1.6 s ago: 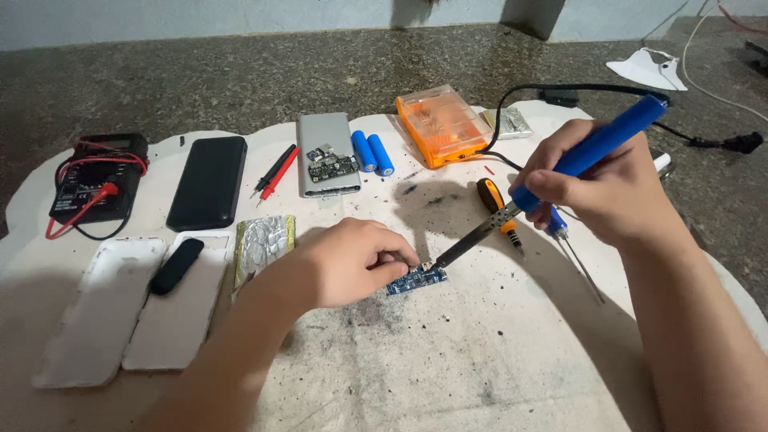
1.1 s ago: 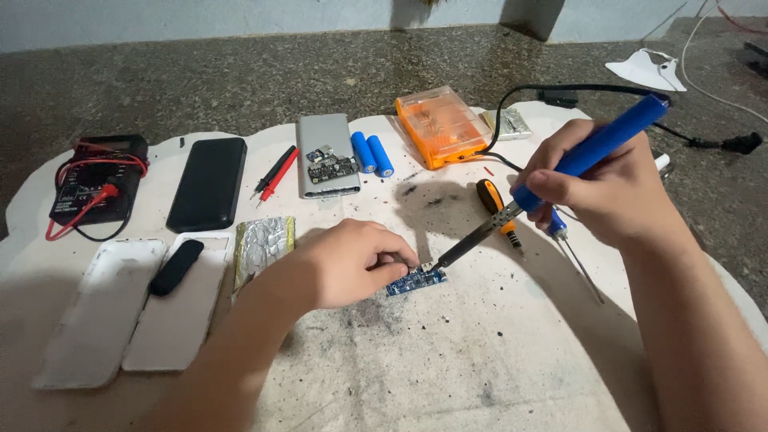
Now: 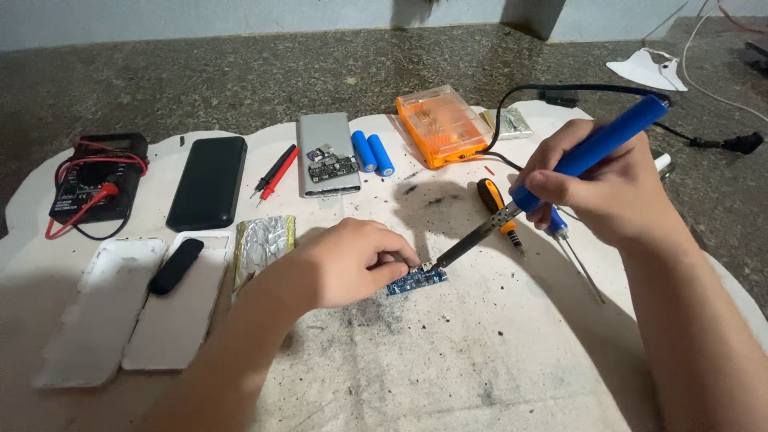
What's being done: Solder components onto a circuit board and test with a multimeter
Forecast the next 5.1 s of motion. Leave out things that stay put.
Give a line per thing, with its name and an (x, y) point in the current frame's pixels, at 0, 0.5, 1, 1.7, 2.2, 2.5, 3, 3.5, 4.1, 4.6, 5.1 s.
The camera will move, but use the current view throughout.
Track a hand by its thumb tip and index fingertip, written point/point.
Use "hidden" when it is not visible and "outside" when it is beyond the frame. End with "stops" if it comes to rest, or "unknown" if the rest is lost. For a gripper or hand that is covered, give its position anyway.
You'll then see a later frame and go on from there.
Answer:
right hand: (531, 180)/(543, 175) (523, 184)/(538, 179) (524, 185)/(537, 178) (521, 188)/(533, 181) (521, 187)/(535, 179) (519, 188)/(534, 183) stops

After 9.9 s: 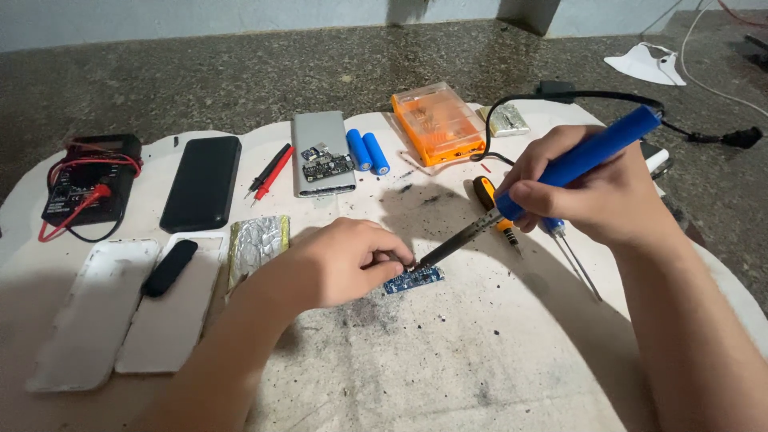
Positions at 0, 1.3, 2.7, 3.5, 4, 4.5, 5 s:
blue-handled soldering iron: (521, 198) (516, 200) (516, 200) (519, 199) (511, 205) (508, 209) (505, 209)
right hand: (515, 191)/(526, 186) (510, 195)/(523, 185) (512, 195)/(526, 184) (512, 192)/(527, 189) (505, 198)/(520, 195) (500, 206)/(515, 207) (501, 205)/(517, 198)

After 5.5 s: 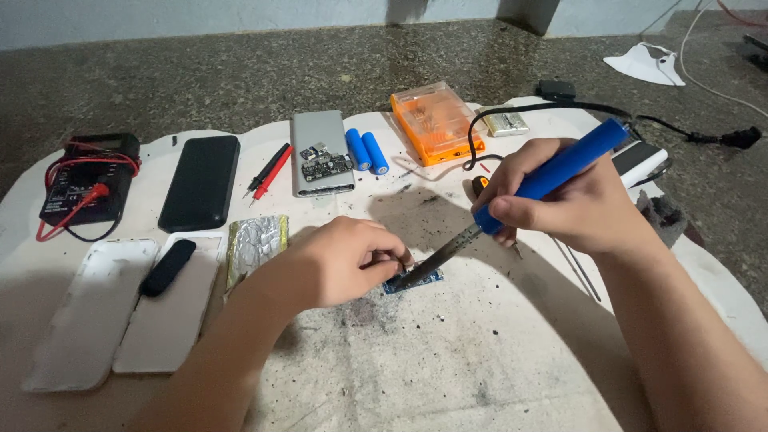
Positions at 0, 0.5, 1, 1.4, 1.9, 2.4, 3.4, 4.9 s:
left hand: (392, 269)/(402, 268) (394, 265)/(404, 267) (392, 266)/(402, 273) (388, 266)/(392, 282) (393, 267)/(398, 278) (394, 267)/(404, 269) stops

